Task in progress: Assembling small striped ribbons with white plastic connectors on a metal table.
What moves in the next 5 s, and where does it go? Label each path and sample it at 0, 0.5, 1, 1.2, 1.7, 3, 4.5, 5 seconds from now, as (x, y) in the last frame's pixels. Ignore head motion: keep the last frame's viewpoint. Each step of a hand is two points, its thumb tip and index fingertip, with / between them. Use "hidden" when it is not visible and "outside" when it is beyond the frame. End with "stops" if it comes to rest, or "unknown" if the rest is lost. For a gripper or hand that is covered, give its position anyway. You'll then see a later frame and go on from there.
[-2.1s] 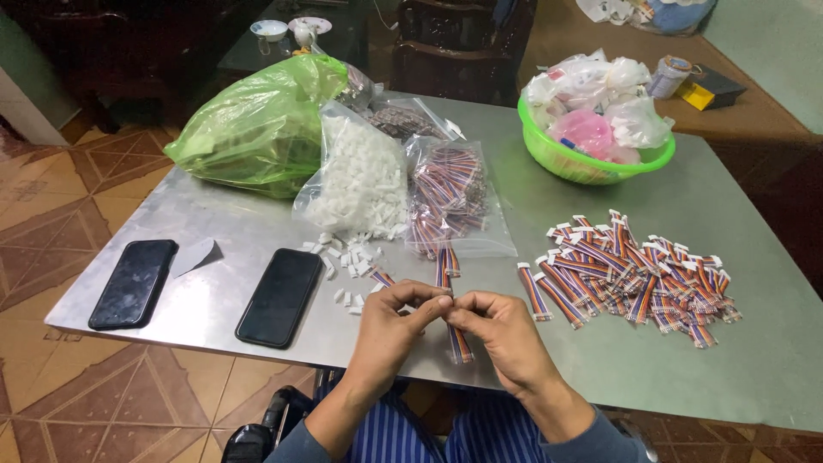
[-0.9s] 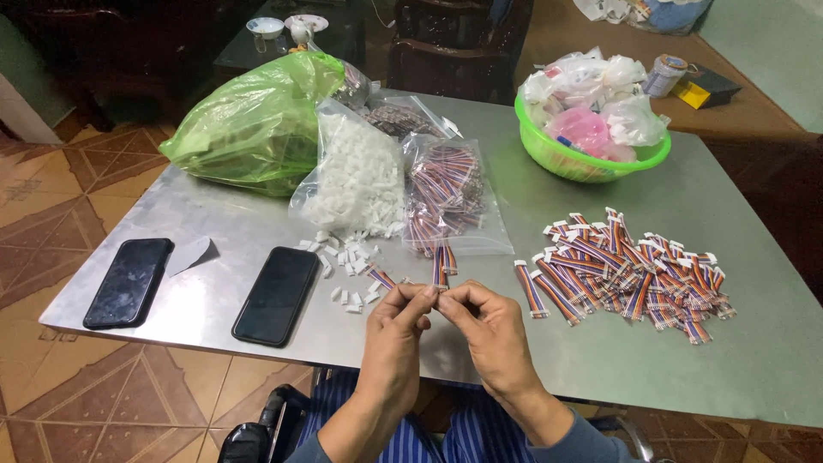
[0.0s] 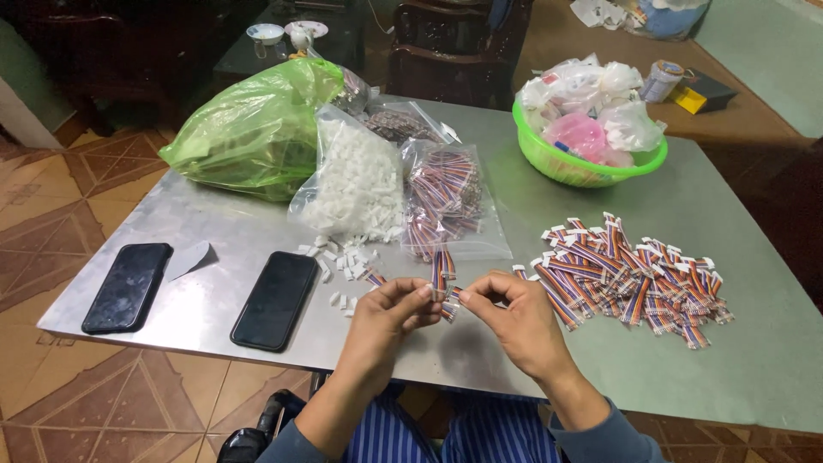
striped ribbon cable: (463, 295) (455, 299) (458, 301) (459, 301) (455, 306) (454, 314) (448, 311) (441, 301)
small white plastic connector: (430, 291) (437, 292) (442, 295) (442, 297) (444, 300) (445, 308) (440, 296) (433, 294)
left hand: (429, 290)/(431, 288) (432, 291)/(440, 280) (435, 293)/(444, 282) (436, 295)/(445, 284) (439, 296)/(446, 287) (440, 309)/(445, 293) (440, 292)/(446, 306) (428, 285)/(428, 314)
right hand: (462, 295)/(465, 309) (454, 301)/(453, 311) (455, 302)/(455, 312) (455, 302)/(457, 313) (457, 301)/(457, 317) (458, 314)/(456, 321) (448, 298)/(443, 311) (434, 308)/(440, 311)

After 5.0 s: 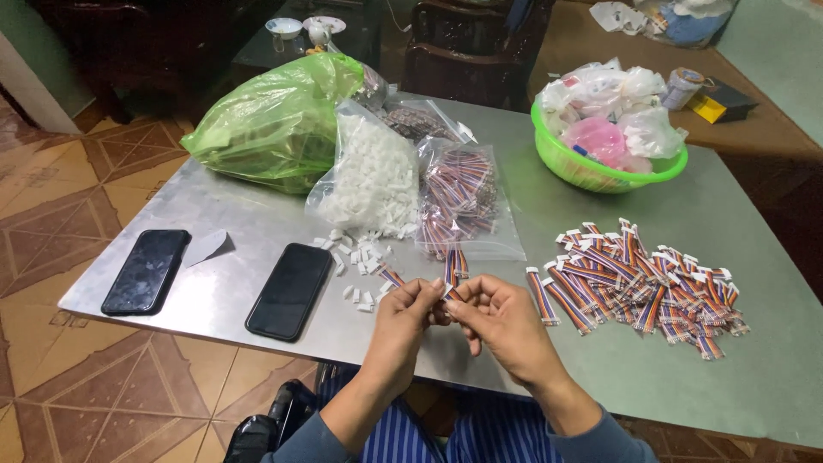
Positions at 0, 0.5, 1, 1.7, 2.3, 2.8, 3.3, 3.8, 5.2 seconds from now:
striped ribbon cable: (454, 297) (456, 298) (456, 301) (455, 298) (563, 268) hidden hidden hidden hidden
small white plastic connector: (446, 291) (451, 292) (449, 296) (447, 292) (549, 264) hidden hidden hidden hidden
striped ribbon cable: hidden hidden hidden hidden (438, 297) (434, 295) (444, 281) (466, 272) (461, 335)
left hand: (441, 281)/(440, 309) (444, 286)/(442, 308) (442, 286)/(441, 308) (439, 286)/(438, 310) (392, 268)/(413, 264) (390, 265)/(404, 261) (438, 297)/(442, 290) (460, 301)/(462, 304) (451, 297)/(452, 303)
right hand: (447, 304)/(452, 308) (449, 303)/(452, 315) (450, 305)/(455, 319) (450, 306)/(455, 322) (555, 268)/(560, 279) (456, 305)/(476, 321) (468, 267)/(481, 273) (457, 299)/(455, 298) (445, 312)/(455, 325)

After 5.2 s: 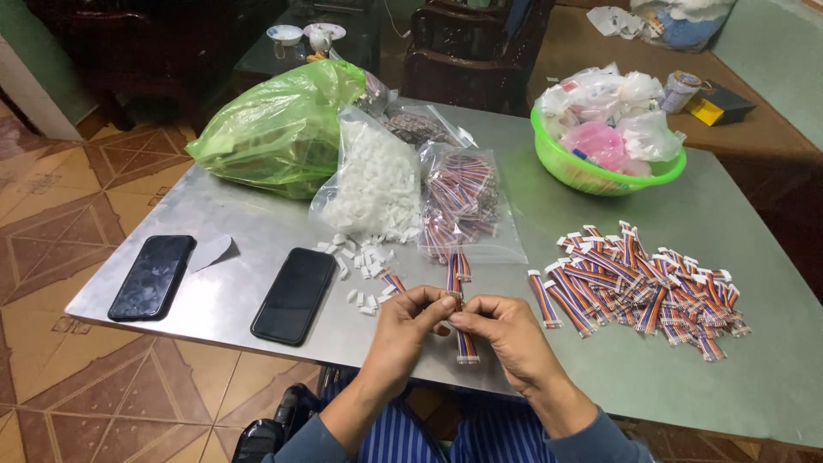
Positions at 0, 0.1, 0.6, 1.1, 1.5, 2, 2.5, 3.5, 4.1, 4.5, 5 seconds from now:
striped ribbon cable: (465, 338) (468, 339) (475, 346) (457, 298) (455, 297) (458, 299) (462, 299) (485, 301) (482, 301) stops
left hand: (455, 300)/(456, 307) (457, 304)/(452, 306) (463, 309)/(456, 314) (448, 295)/(440, 309) (443, 294)/(435, 307) (451, 295)/(452, 292) (390, 291)/(383, 292) (456, 295)/(465, 285) (453, 291)/(461, 286) (459, 294)/(467, 283) (459, 296)/(469, 284)
right hand: (449, 315)/(459, 329) (452, 318)/(463, 329) (453, 327)/(469, 337) (446, 315)/(446, 315) (445, 313)/(441, 313) (453, 303)/(451, 310) (463, 298)/(466, 313) (487, 302)/(485, 312) (484, 303)/(482, 312) (476, 306)/(475, 316) (476, 306)/(475, 317)

